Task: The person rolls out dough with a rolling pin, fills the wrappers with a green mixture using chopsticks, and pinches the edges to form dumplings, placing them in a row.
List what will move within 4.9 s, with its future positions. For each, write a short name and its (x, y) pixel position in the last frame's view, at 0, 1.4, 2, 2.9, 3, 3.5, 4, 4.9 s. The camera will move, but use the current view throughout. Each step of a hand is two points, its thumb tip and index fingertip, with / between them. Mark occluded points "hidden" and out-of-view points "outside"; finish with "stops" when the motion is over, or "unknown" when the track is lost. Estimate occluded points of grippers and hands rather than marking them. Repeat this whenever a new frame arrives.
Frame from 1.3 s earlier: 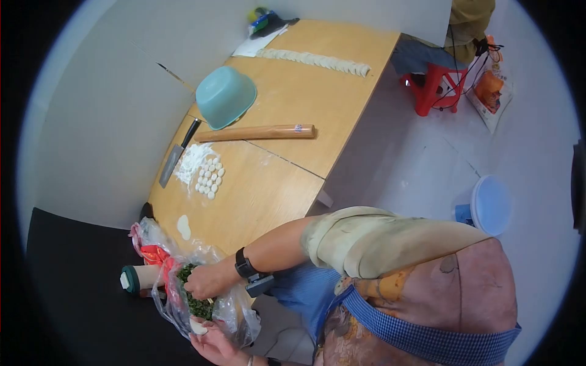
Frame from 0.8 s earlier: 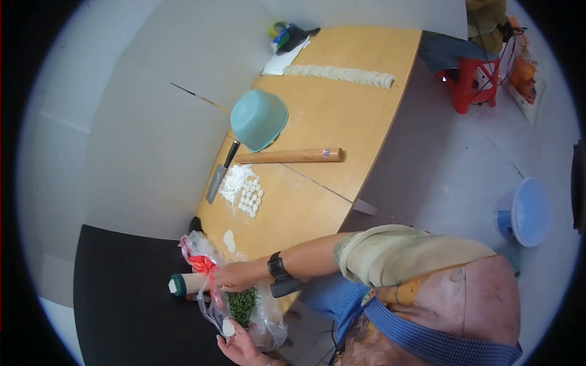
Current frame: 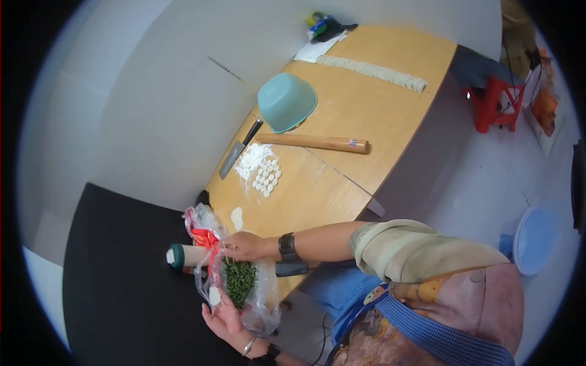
white dumpling wrapper / dumpling: (214, 296) (236, 300) (234, 289) (230, 295) (230, 295) (232, 295) (236, 291) (223, 289)
pair of wooden chopsticks: hidden (233, 244) (234, 250) (235, 235) (236, 235) (235, 237) (232, 250) (237, 256)
left hand: (202, 302)/(209, 291) (230, 308)/(231, 297) (225, 298)/(226, 285) (229, 297)/(226, 289) (229, 298)/(226, 290) (231, 298)/(228, 289) (228, 297)/(231, 286) (219, 291)/(219, 284)
right hand: (221, 253)/(222, 252) (218, 244)/(222, 248) (218, 241)/(221, 248) (221, 231)/(223, 236) (222, 233)/(224, 237) (222, 239)/(224, 241) (218, 244)/(220, 248) (231, 265)/(228, 265)

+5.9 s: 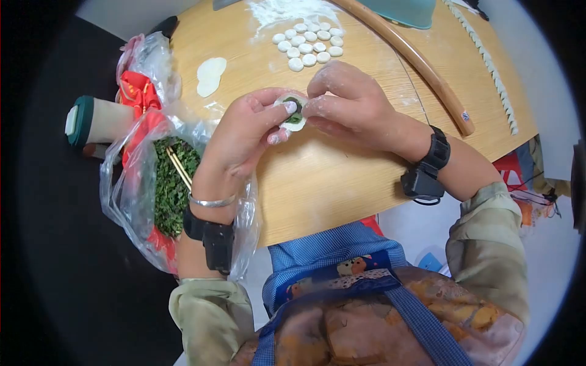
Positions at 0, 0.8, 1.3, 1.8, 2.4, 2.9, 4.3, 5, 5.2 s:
left hand: (293, 104)/(305, 101) (304, 115)/(309, 98) (298, 112)/(304, 104) (294, 111)/(301, 100) (292, 113)/(297, 98) (300, 119)/(304, 106) stops
right hand: (314, 117)/(312, 108) (312, 114)/(315, 105) (312, 110)/(318, 96) (314, 125)/(326, 110) (313, 119)/(313, 111) (311, 133)/(321, 120) (317, 127)/(306, 111) (310, 132)/(325, 116) (309, 127)/(326, 115)

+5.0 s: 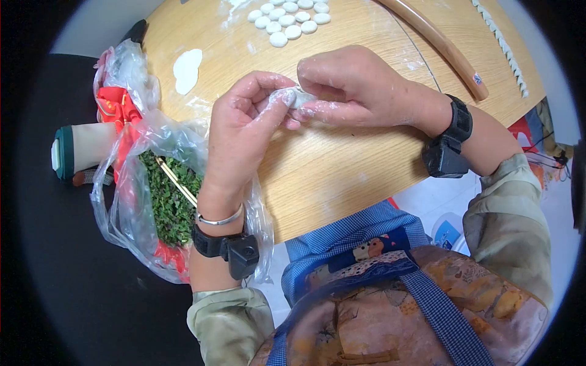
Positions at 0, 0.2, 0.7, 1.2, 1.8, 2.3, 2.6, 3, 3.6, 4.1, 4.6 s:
white dumpling wrapper / dumpling: (292, 98) (290, 98) (296, 100) (292, 95) (296, 101) (308, 115) (308, 114) (311, 121) (311, 124) (312, 119) (312, 125)
left hand: (288, 94)/(294, 86) (292, 96)/(298, 88) (296, 107)/(296, 85) (291, 106)/(290, 83) (296, 108)/(296, 88) (301, 117)/(302, 100) (304, 121)/(311, 105) (309, 124)/(314, 113) (312, 121)/(315, 113) stops
right hand: (305, 115)/(321, 93) (304, 108)/(322, 91) (306, 115)/(322, 97) (307, 103)/(317, 95) (305, 110)/(311, 102) (306, 116)/(320, 104) (305, 112)/(318, 100) (308, 117)/(315, 106) (303, 101)/(322, 103) stops

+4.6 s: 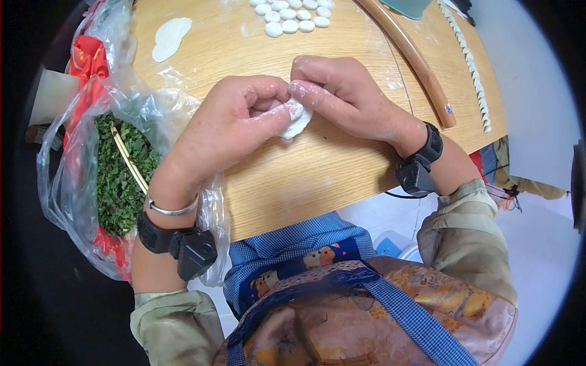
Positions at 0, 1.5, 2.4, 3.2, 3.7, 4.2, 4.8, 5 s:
white dumpling wrapper / dumpling: (297, 117) (282, 88) (275, 68) (277, 66) (287, 66) (294, 68) (306, 34) (300, 43)
left hand: (299, 112)/(304, 109) (290, 86)/(296, 84) (278, 85)/(276, 62) (268, 81)/(270, 53) (278, 83)/(276, 59) (273, 81)/(272, 83) (288, 99)/(280, 109) (292, 112)/(276, 116)
right hand: (294, 89)/(306, 96) (298, 81)/(300, 82) (299, 75)/(305, 85) (290, 85)/(291, 80) (293, 80)/(295, 58) (299, 76)/(297, 56) (316, 46)/(318, 28) (309, 51)/(309, 37)

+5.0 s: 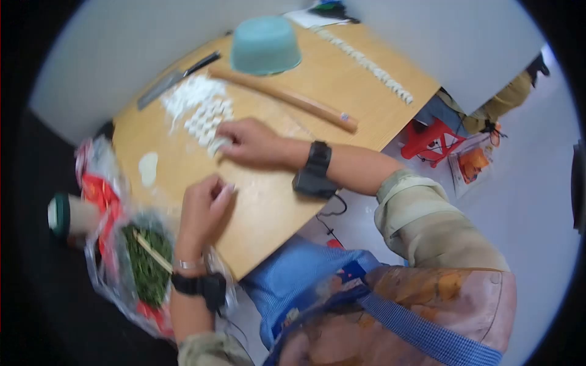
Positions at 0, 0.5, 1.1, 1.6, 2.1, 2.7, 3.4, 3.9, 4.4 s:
left hand: (229, 187)/(223, 194) (237, 191)/(225, 194) (235, 184)/(222, 194) (229, 191)/(224, 200) (234, 195)/(226, 193) (257, 188)/(251, 198) stops
right hand: (221, 148)/(219, 139) (350, 166)/(351, 152) (372, 264)/(372, 266) (368, 255)/(368, 257) (375, 213)/(375, 217) (394, 176)/(394, 179) (247, 147)/(241, 134) (236, 151)/(234, 140) (238, 149)/(233, 141)

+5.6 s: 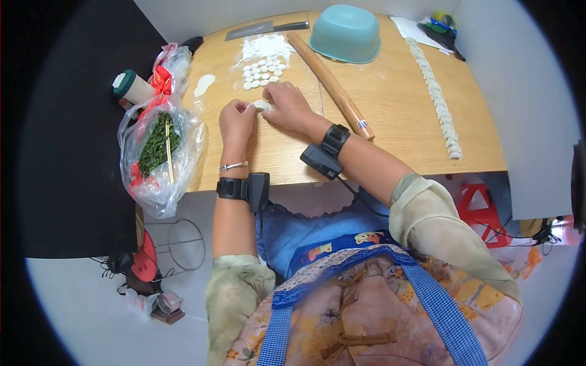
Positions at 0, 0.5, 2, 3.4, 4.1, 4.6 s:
white dumpling wrapper / dumpling: (262, 106) (261, 104) (425, 41) (425, 41) (426, 41) (435, 43)
right hand: (263, 111)/(264, 98) (265, 106)/(267, 98) (423, 43)/(424, 39) (424, 45)/(423, 40) (423, 45)/(423, 38) (475, 61)/(477, 59)

